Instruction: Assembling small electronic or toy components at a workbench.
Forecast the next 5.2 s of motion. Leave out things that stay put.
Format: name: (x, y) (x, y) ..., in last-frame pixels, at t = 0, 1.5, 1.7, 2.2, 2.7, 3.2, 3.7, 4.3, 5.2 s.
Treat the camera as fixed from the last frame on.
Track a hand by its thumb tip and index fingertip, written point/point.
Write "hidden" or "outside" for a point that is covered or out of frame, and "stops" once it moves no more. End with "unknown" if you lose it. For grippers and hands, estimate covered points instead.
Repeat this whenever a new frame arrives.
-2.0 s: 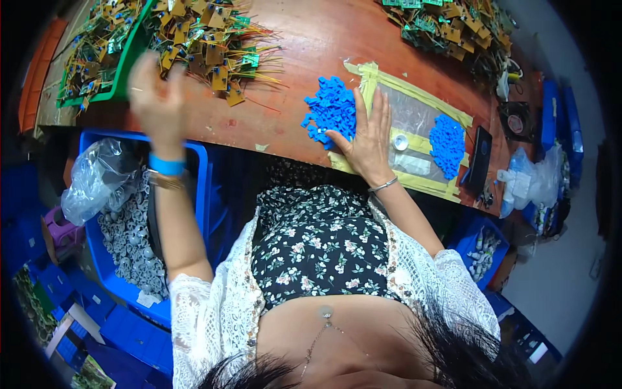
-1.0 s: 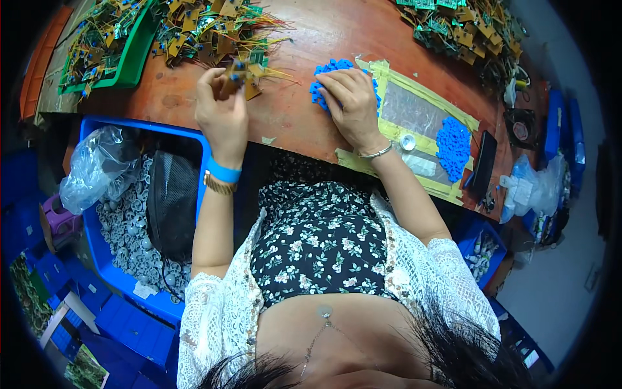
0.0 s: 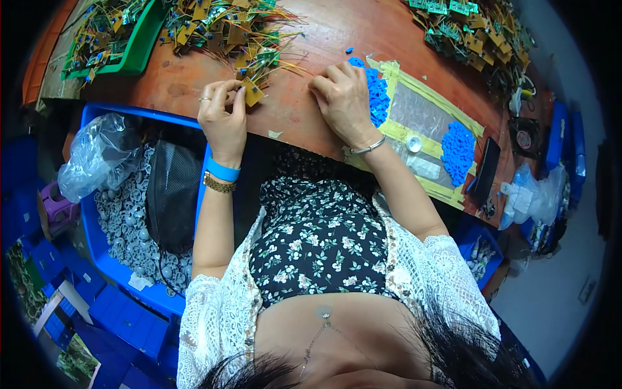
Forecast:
wired circuit board pair: (236, 93) (291, 126) (294, 127) (293, 126) (293, 125) (290, 124) hidden hidden hidden
wired circuit board pair: hidden (270, 93) (270, 93) (270, 93) (270, 93) (270, 93) (270, 93) (288, 120) (289, 112)
small blue plastic cap: hidden hidden (307, 121) (306, 124) (299, 123) (291, 123) hidden hidden hidden
left hand: (243, 89)/(240, 83) (290, 156)/(292, 141) (294, 159)/(296, 145) (292, 157)/(298, 132) (295, 156)/(298, 135) (290, 154)/(296, 132) (238, 86)/(231, 54) (291, 143)/(292, 121) (293, 136)/(298, 114)
right hand: (317, 89)/(317, 85) (317, 126)/(311, 121) (315, 126)/(317, 122) (312, 126)/(315, 123) (296, 124)/(305, 122) (300, 124)/(306, 122) (314, 90)/(319, 88) (313, 124)/(317, 123) (314, 128)/(318, 125)

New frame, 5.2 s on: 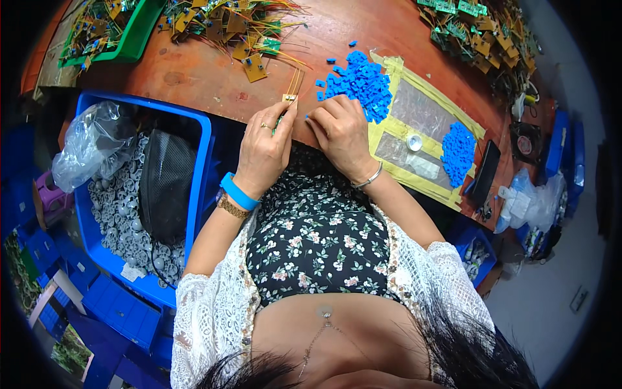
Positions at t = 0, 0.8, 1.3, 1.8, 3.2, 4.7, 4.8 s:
wired circuit board pair: (288, 104) (286, 106) (284, 106) (199, 40) hidden hidden hidden
wired circuit board pair: hidden hidden hidden hidden (284, 101) outside outside
small blue plastic cap: (306, 118) (287, 104) (249, 72) (196, 34) hidden hidden hidden
left hand: (290, 129)/(297, 106) (286, 137)/(292, 112) (284, 140)/(290, 115) (198, 79)/(209, 53) (282, 137)/(286, 123) (173, 55)/(175, 33) (137, 25)/(129, 6)
right hand: (312, 121)/(316, 119) (298, 104)/(304, 101) (291, 105)/(300, 103) (336, 68)/(340, 63) (312, 109)/(314, 102) (305, 120)/(308, 111) (304, 123)/(305, 113)

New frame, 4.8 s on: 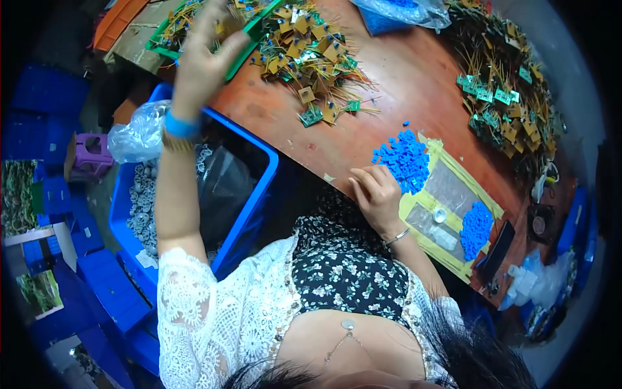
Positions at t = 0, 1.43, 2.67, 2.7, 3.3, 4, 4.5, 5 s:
wired circuit board pair: (310, 111) hidden (340, 162) (340, 162) (332, 160) (329, 158) (288, 74) hidden
small blue plastic cap: hidden hidden (358, 153) (358, 154) (353, 156) (329, 156) hidden hidden
left hand: (248, 52)/(244, 31) (327, 107)/(326, 68) (330, 184)/(340, 172) (330, 185)/(339, 171) (326, 186)/(337, 165) (328, 186)/(335, 168) (267, 87)/(274, 67) (338, 115)/(333, 100)
right hand: (355, 180)/(359, 172) (388, 136)/(392, 121) (364, 159)/(364, 156) (366, 158)/(367, 155) (357, 161)/(361, 157) (333, 158)/(340, 158) (382, 142)/(383, 137) (382, 145)/(386, 143)

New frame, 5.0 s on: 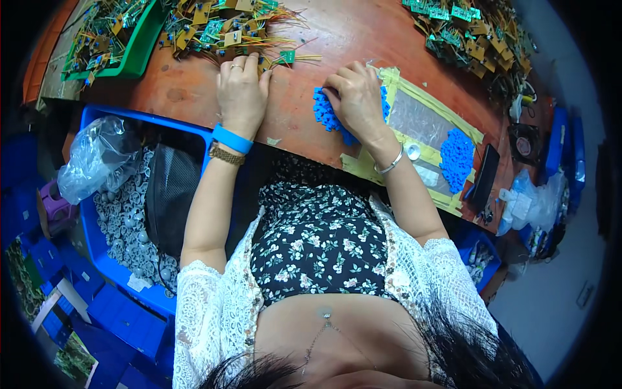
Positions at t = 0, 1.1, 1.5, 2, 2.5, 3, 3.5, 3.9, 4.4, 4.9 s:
wired circuit board pair: (278, 60) (280, 125) (279, 124) (278, 121) (282, 121) (279, 124) (278, 123) (256, 122) hidden hidden
small blue plastic cap: hidden (297, 112) (280, 112) (277, 115) (279, 110) (280, 120) (278, 120) (258, 106) hidden hidden
left hand: (268, 72)/(257, 57) (274, 152)/(281, 123) (273, 153)/(280, 125) (275, 152)/(281, 126) (277, 152)/(286, 129) (275, 149)/(278, 126) (273, 152)/(278, 126) (237, 129)/(250, 105) (245, 48)/(242, 29) (228, 51)/(211, 32)
right hand: (327, 90)/(330, 87) (301, 115)/(306, 113) (288, 116)/(295, 111) (286, 118)/(289, 112) (284, 113)/(288, 108) (288, 120)/(295, 116) (285, 121)/(297, 119) (296, 109)/(302, 104) (302, 107)/(308, 105) (306, 116)/(310, 111)

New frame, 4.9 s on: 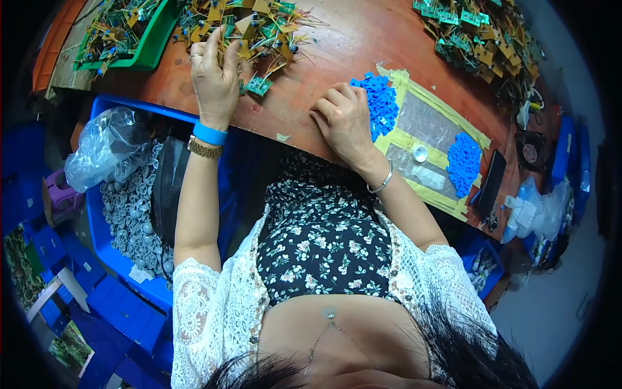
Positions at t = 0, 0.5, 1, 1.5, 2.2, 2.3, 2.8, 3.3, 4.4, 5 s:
wired circuit board pair: hidden hidden (215, 78) (234, 98) (292, 129) (292, 129) (290, 128) (225, 60) hidden hidden
wired circuit board pair: hidden (280, 90) (280, 90) (280, 90) (280, 90) (280, 90) (280, 90) (280, 90) (297, 122) (298, 126)
small blue plastic cap: hidden hidden (310, 112) (313, 114) (296, 112) (291, 115) (262, 86) (225, 52) hidden hidden
left hand: (242, 47)/(226, 27) (226, 56)/(222, 34) (224, 77)/(200, 72) (241, 103)/(228, 83) (293, 160)/(303, 135) (293, 162)/(303, 136) (293, 164)/(301, 138) (211, 92)/(215, 63) (304, 144)/(307, 122) (303, 146)/(297, 124)
right hand: (316, 114)/(320, 109) (314, 114)/(318, 109) (316, 114)/(321, 112) (319, 121)/(322, 113) (301, 116)/(308, 113) (298, 119)/(305, 115) (294, 126)/(303, 125) (337, 93)/(338, 88) (323, 125)/(324, 114) (314, 135)/(313, 125)

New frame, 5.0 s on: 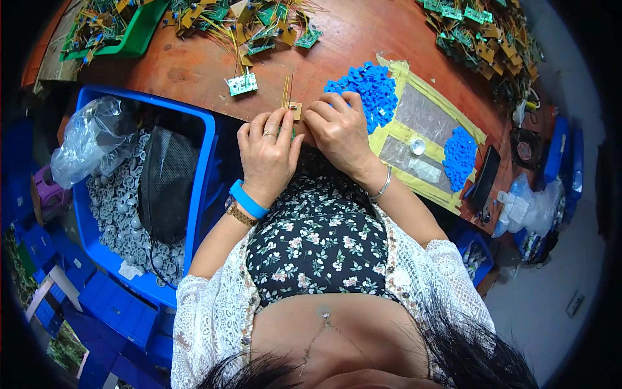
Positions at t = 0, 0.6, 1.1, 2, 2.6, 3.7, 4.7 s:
wired circuit board pair: (242, 81) (242, 81) (242, 81) (242, 81) (242, 81) (286, 112) (286, 101)
small blue plastic cap: hidden hidden hidden hidden hidden (310, 89) (289, 94)
left hand: (297, 136)/(292, 113) (300, 136)/(292, 115) (304, 147)/(293, 116) outside outside (279, 113)/(277, 97) (299, 127)/(294, 105)
right hand: (309, 124)/(309, 114) (312, 115)/(316, 112) (295, 108)/(304, 105) (321, 96)/(325, 91) (342, 91)/(342, 84) (316, 93)/(318, 88) (295, 96)/(304, 94)

